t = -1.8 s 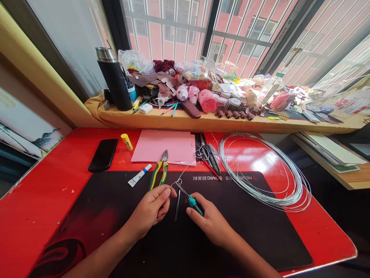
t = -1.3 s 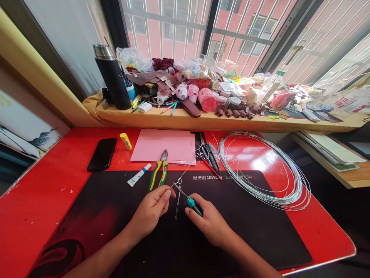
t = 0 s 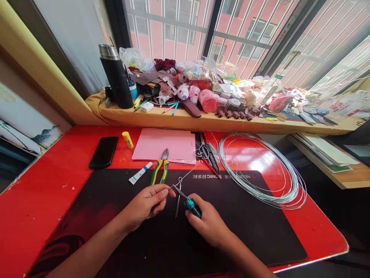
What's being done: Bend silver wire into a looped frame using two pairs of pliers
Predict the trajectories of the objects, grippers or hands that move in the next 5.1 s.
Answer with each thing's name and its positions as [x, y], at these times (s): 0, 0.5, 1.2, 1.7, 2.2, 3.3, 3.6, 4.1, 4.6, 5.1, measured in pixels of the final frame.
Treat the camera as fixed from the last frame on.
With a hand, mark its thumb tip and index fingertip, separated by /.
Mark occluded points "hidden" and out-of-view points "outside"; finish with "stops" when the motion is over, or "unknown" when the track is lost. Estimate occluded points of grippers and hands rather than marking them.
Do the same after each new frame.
left hand: [169, 188]/[173, 197] [169, 193]/[175, 190] [168, 186]/[170, 197] [169, 189]/[173, 191] [168, 183]/[166, 195] [171, 187]/[172, 195] [170, 189]/[174, 194] [168, 190]/[172, 194] [166, 188]/[172, 188] [166, 187]/[172, 186]

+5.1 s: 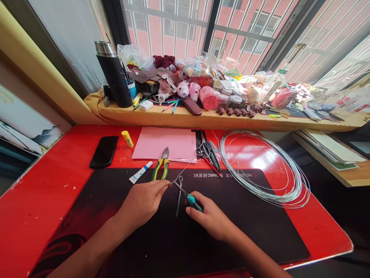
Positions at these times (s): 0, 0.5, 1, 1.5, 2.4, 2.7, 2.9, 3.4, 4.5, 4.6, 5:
left hand: [166, 186]/[172, 186] [167, 186]/[172, 190] [169, 187]/[174, 189] [169, 183]/[174, 184] [170, 191]/[173, 202] [170, 192]/[173, 202] [170, 191]/[172, 201] [172, 189]/[172, 199] [164, 185]/[165, 192] [161, 184]/[163, 192] [160, 185]/[163, 189]
right hand: [187, 209]/[189, 208] [188, 208]/[191, 209] [192, 209]/[191, 207] [189, 207]/[188, 204] [188, 214]/[187, 208] [188, 209]/[188, 207] [188, 208]/[189, 207] [189, 209]/[191, 211] [194, 207]/[194, 205] stops

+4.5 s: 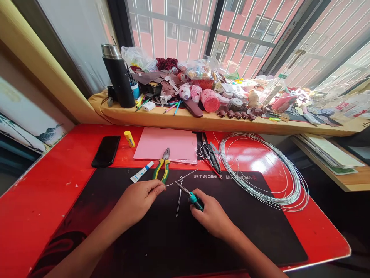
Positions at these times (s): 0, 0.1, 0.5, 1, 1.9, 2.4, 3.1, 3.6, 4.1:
long piece of silver wire: [173, 183] [171, 181] [171, 180] [172, 185] [175, 187] [171, 194] [169, 183] [173, 186] [173, 185]
left hand: [165, 185]/[166, 192] [163, 184]/[164, 192] [162, 185]/[164, 189] [163, 187]/[165, 195] [163, 197]/[168, 200] [159, 202]/[167, 204] [165, 190]/[167, 192] [167, 193]/[170, 196] [165, 193]/[170, 196]
right hand: [194, 207]/[194, 205] [193, 207]/[192, 204] [192, 206]/[190, 201] [190, 205]/[190, 203] [196, 206]/[195, 206] [193, 208]/[193, 206] [185, 214]/[186, 210] [184, 211]/[185, 207] [184, 210]/[187, 211]

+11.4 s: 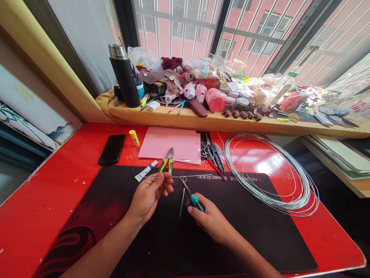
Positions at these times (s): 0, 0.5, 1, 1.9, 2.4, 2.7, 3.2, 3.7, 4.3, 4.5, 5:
teal-handled needle-nose pliers: [194, 198] [194, 198] [194, 198] [192, 197] [194, 199] [203, 195] [203, 191] stops
long piece of silver wire: [176, 177] [176, 176] [177, 177] [176, 178] [170, 175] [157, 169] [164, 173] stops
left hand: [167, 174]/[171, 176] [165, 173]/[169, 176] [166, 175]/[170, 177] [166, 175]/[169, 179] [163, 172]/[166, 174] [151, 167]/[154, 169] [155, 170]/[157, 173] stops
right hand: [188, 207]/[189, 209] [188, 207]/[190, 209] [189, 206]/[190, 208] [191, 206]/[192, 209] [188, 207]/[188, 207] [196, 202]/[194, 200] [197, 195]/[196, 195] stops

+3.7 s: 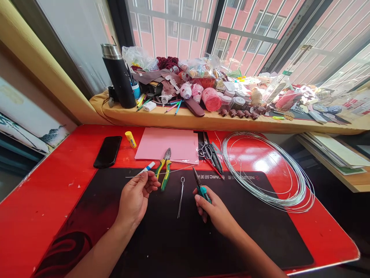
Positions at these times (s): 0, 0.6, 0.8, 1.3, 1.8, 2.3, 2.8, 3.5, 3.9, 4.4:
teal-handled needle-nose pliers: [201, 190] [201, 190] [201, 189] [202, 189] [202, 190] [201, 194] [202, 193] [190, 196] stops
long piece of silver wire: [160, 174] [160, 174] [161, 175] [161, 175] [161, 175] [162, 176] [168, 174] [172, 177] stops
left hand: [150, 171]/[153, 174] [149, 171]/[153, 175] [151, 171]/[154, 175] [151, 173]/[154, 176] [151, 172]/[154, 176] [151, 172]/[152, 175] [159, 173]/[162, 174] [161, 177]/[165, 177] stops
right hand: [195, 195]/[194, 195] [195, 194]/[194, 196] [195, 194]/[194, 195] [195, 194]/[194, 195] [194, 194]/[197, 198] [194, 201]/[198, 203] [196, 198]/[195, 198] [184, 203]/[185, 205] [182, 204]/[185, 207] [184, 204]/[190, 209]

